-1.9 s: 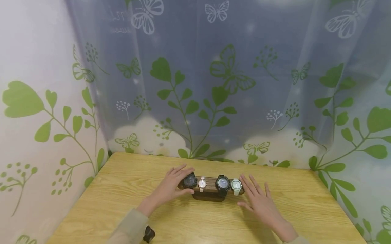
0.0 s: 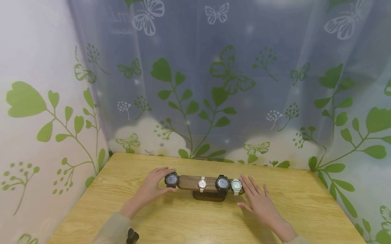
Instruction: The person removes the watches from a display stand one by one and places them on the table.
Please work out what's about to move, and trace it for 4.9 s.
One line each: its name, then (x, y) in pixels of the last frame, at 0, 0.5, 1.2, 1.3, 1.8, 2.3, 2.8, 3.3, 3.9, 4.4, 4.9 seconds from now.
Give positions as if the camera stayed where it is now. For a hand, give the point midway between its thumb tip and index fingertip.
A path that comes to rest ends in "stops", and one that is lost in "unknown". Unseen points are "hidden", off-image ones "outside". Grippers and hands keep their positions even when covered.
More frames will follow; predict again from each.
black sports watch with dark face: (172, 180) (163, 181) (163, 190) (164, 192) (171, 199) (184, 205) (193, 210) (197, 213) (202, 217) stops
left hand: (176, 177) (168, 178) (168, 187) (169, 190) (176, 196) (189, 203) (197, 207) (202, 210) (208, 213) (208, 213) (206, 208)

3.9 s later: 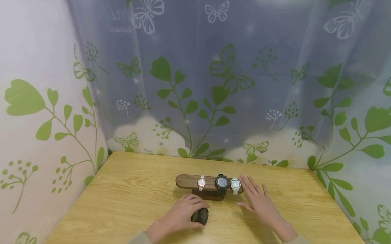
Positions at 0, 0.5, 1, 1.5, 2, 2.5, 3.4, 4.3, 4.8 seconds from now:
small pink watch: (202, 183) (202, 183) (202, 183) (202, 183) (202, 183) (202, 182) (197, 182) (184, 181) (175, 180)
left hand: (207, 212) (207, 212) (205, 207) (199, 193) (203, 178) (205, 180) (201, 180) (188, 178) (180, 177)

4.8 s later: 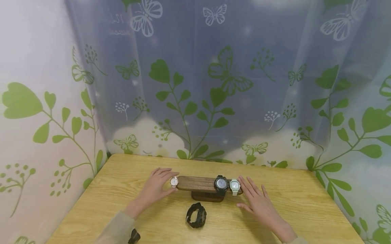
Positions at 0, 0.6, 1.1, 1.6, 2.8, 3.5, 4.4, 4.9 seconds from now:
small pink watch: (174, 182) (164, 184) (163, 194) (165, 202) (177, 215) (177, 215) (175, 217) (174, 218)
left hand: (179, 178) (170, 181) (167, 190) (170, 198) (181, 211) (181, 210) (178, 205) (177, 205)

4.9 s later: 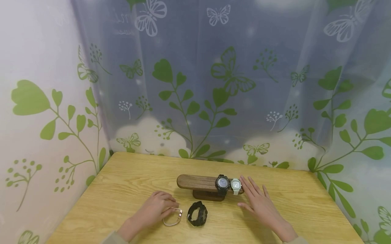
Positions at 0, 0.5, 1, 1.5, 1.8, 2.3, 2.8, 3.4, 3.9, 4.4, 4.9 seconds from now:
mint green square watch: (236, 185) (236, 185) (236, 185) (236, 185) (236, 185) (235, 185) (236, 186) (243, 186) (253, 192) (252, 202) (243, 209)
left hand: (178, 203) (178, 200) (180, 185) (190, 182) stops
right hand: (236, 187) (236, 187) (235, 187) (236, 187) (237, 182) (230, 181) (231, 182) (237, 183) (247, 187) (246, 197) (237, 204)

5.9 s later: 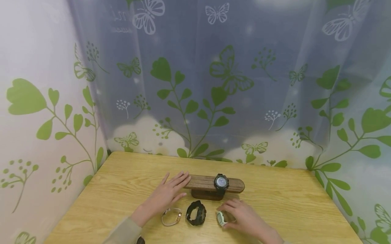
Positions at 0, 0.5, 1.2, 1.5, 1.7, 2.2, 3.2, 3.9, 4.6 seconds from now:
black sports watch with light face: (221, 182) (221, 182) (221, 182) (221, 182) (221, 182) (222, 183) (229, 183) (244, 185) (256, 194)
right hand: (218, 214) (219, 215) (222, 203) (224, 193) (225, 184) (219, 178) (224, 180) (238, 181) (250, 191)

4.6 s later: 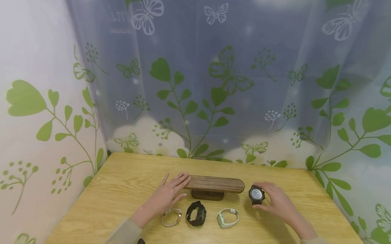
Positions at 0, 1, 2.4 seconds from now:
black sports watch with light face: (257, 195) (252, 210) (252, 215)
right hand: (250, 191) (247, 206) (246, 210)

